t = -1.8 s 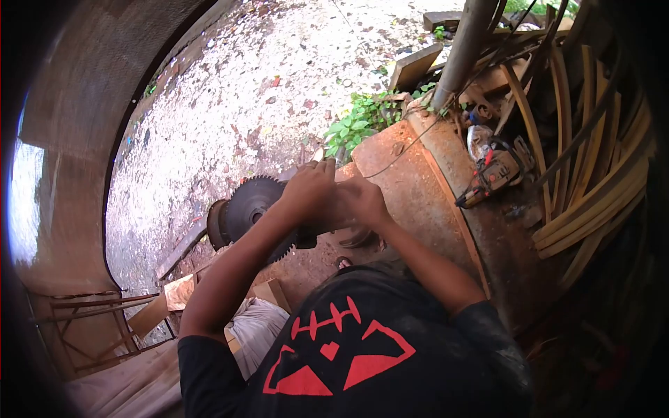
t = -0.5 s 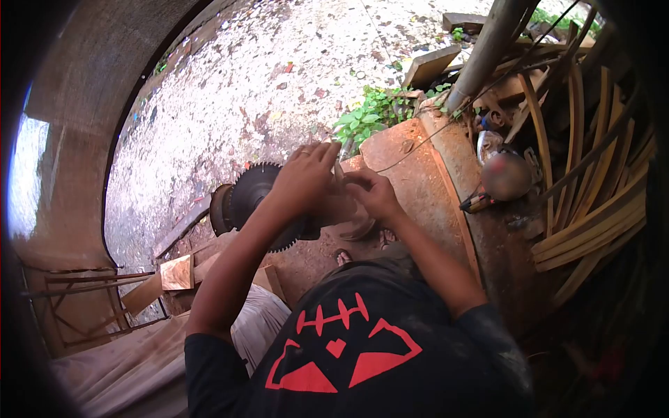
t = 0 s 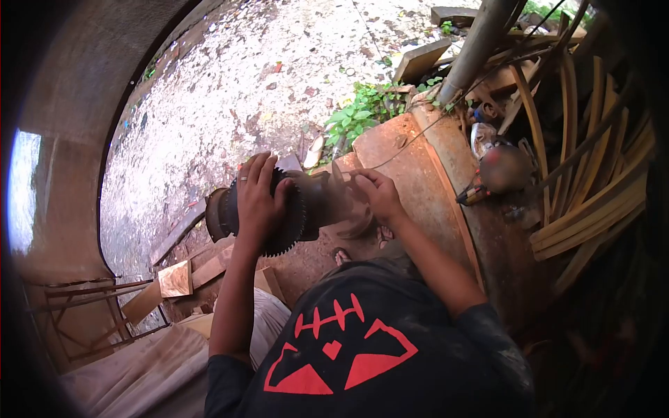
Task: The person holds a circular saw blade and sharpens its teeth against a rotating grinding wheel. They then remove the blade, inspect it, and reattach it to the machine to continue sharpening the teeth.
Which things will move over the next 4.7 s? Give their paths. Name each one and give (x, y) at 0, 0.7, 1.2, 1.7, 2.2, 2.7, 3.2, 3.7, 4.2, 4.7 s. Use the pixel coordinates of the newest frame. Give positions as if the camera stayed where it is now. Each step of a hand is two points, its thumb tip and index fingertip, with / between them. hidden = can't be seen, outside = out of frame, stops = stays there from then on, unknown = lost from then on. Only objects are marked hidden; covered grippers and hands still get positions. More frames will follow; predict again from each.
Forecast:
round metal flange nut: hidden (366, 196) (366, 178) (360, 178) (350, 182) (359, 178) (349, 181) (362, 176) (349, 182) (349, 182)
left hand: (285, 179)/(274, 158) (266, 157)/(259, 161) (337, 171)/(321, 179) (333, 174)/(319, 176) (331, 173)/(317, 174) (332, 172)/(317, 175) (334, 172)/(318, 174) (335, 173)/(318, 175) (337, 165)/(318, 173) (242, 239)/(248, 253)
right hand: (358, 179)/(350, 175) (364, 179)/(357, 183) (363, 174)/(360, 169) (362, 178)/(363, 167) (352, 185)/(357, 172) (361, 177)/(362, 167) (349, 185)/(354, 174) (360, 180)/(362, 172) (351, 191)/(348, 180) (362, 180)/(354, 178)

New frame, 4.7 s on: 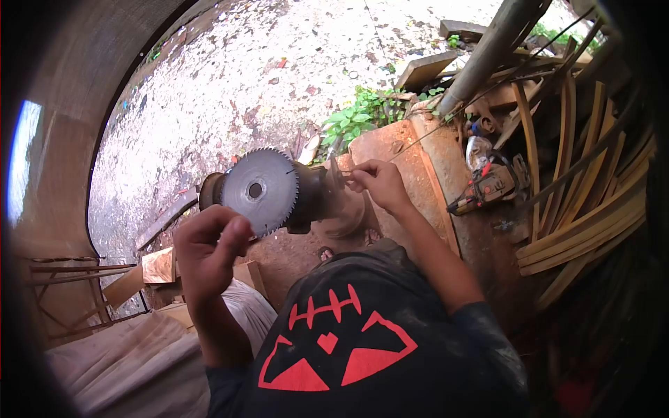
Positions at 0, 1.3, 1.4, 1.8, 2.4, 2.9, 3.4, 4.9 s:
left hand: (242, 216)/(245, 232) (198, 176)/(201, 190) (198, 176)/(201, 191) (197, 177)/(201, 191) (197, 176)/(202, 193) (198, 176)/(204, 194) (192, 183)/(205, 186) (201, 199)/(211, 195)
right hand: (360, 177)/(352, 174) (354, 164)/(358, 191) (358, 159)/(359, 189) (355, 166)/(353, 182) (344, 181)/(348, 177) (345, 172)/(352, 180) (337, 179)/(345, 161) (326, 184)/(345, 167)

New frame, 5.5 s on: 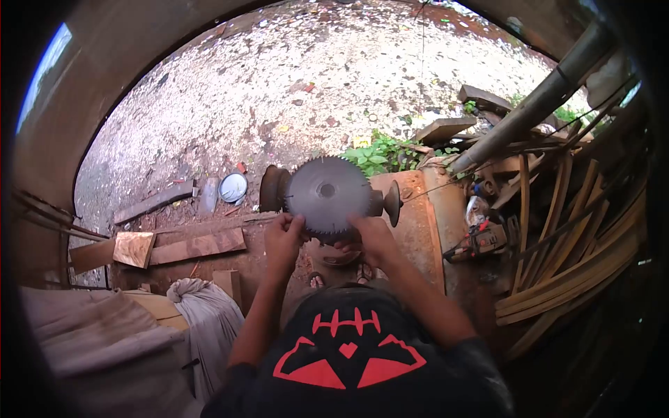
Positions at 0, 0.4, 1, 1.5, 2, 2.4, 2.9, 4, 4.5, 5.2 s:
toothed circular saw blade: (328, 194) (392, 217) (442, 233) (433, 243) (424, 271) (427, 280) (433, 243) (428, 251) stops
left hand: (297, 210)/(303, 224) (341, 260)/(336, 260) (332, 248)/(328, 251) (347, 248)/(345, 258) (402, 267)/(397, 269) (393, 278)/(395, 286) (328, 245)/(336, 251) (337, 258)/(335, 258) (338, 256)/(335, 257) (336, 258)/(329, 255)
right hand: (350, 214)/(340, 222) (427, 227)/(414, 218) (474, 231)/(462, 225) (462, 233)/(454, 231) (450, 261)/(442, 255) (444, 250)/(442, 251) (442, 217)/(442, 220) (435, 226)/(435, 228) stops

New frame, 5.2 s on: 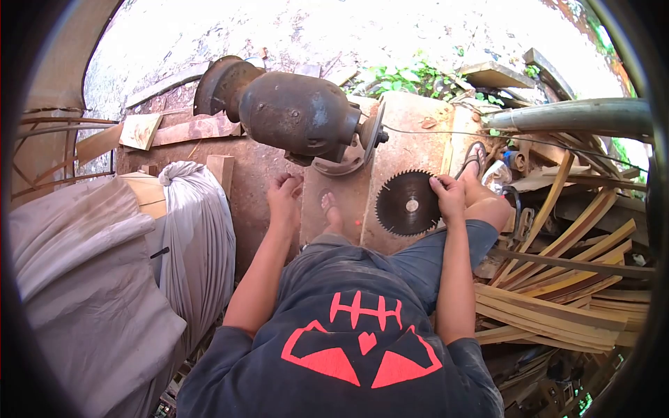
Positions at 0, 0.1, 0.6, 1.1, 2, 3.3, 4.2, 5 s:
toothed circular saw blade: (411, 205) (410, 205) (410, 205) (411, 206) (390, 211) (388, 217) (394, 215) (393, 212)
left hand: (297, 178)/(291, 172) (296, 180)/(292, 175) (295, 172)/(287, 161) (311, 186)/(315, 187) (387, 175)/(383, 170) (387, 191)/(384, 176) (391, 197)/(387, 183) (393, 194)/(390, 181)
right hand: (429, 179)/(429, 185) (429, 179)/(429, 184) (428, 179)/(428, 183) (428, 180)/(427, 184) (428, 224)/(428, 224) (423, 228)/(429, 223) (425, 226)/(433, 220) (424, 223)/(432, 218)

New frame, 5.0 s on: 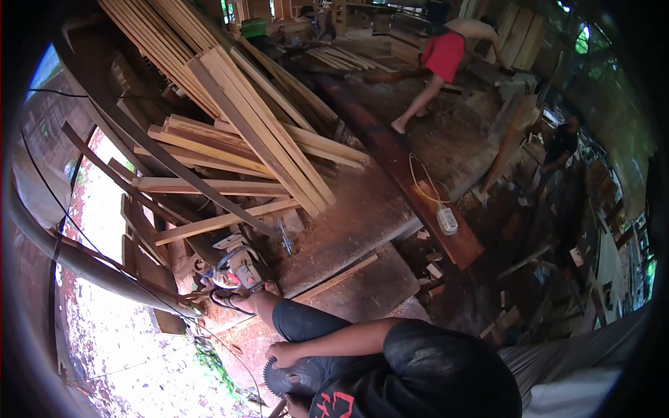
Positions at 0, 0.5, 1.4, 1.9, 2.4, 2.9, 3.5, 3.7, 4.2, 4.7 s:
toothed circular saw blade: (294, 377) (292, 379) (291, 378) (291, 377) (289, 381) (269, 400) (279, 411) (277, 409) (271, 401) (256, 406)
left hand: (285, 378)/(282, 381) (286, 379)/(283, 382) (287, 380)/(284, 383) (285, 381)/(283, 384) (279, 398)/(281, 395) outside/(271, 417) outside outside outside/(285, 414) outside
right hand: (275, 369)/(270, 360) (274, 369)/(268, 361) (272, 368)/(267, 360) (272, 367)/(266, 360) (262, 368)/(268, 365) (246, 371)/(250, 377) (252, 386)/(259, 390) (248, 393)/(254, 392) (250, 408)/(252, 401) (237, 417)/(241, 411)

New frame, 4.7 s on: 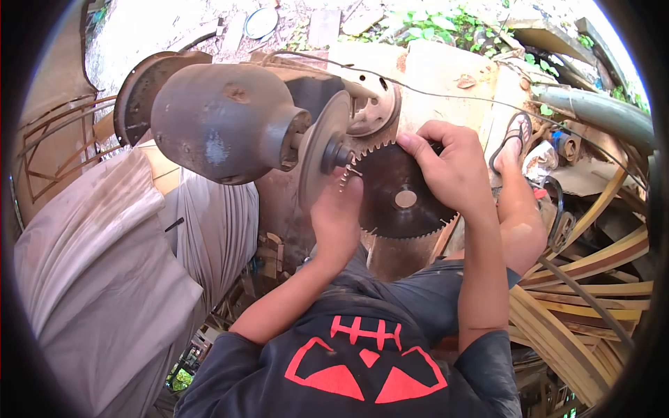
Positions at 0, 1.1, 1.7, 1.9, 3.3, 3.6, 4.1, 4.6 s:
toothed circular saw blade: (405, 194) (393, 191) stops
left hand: (354, 179)/(345, 166) (340, 175)/(315, 149) (340, 173)/(319, 152) (340, 172)/(319, 150) (340, 174)/(317, 147) (343, 175)/(323, 148) stops

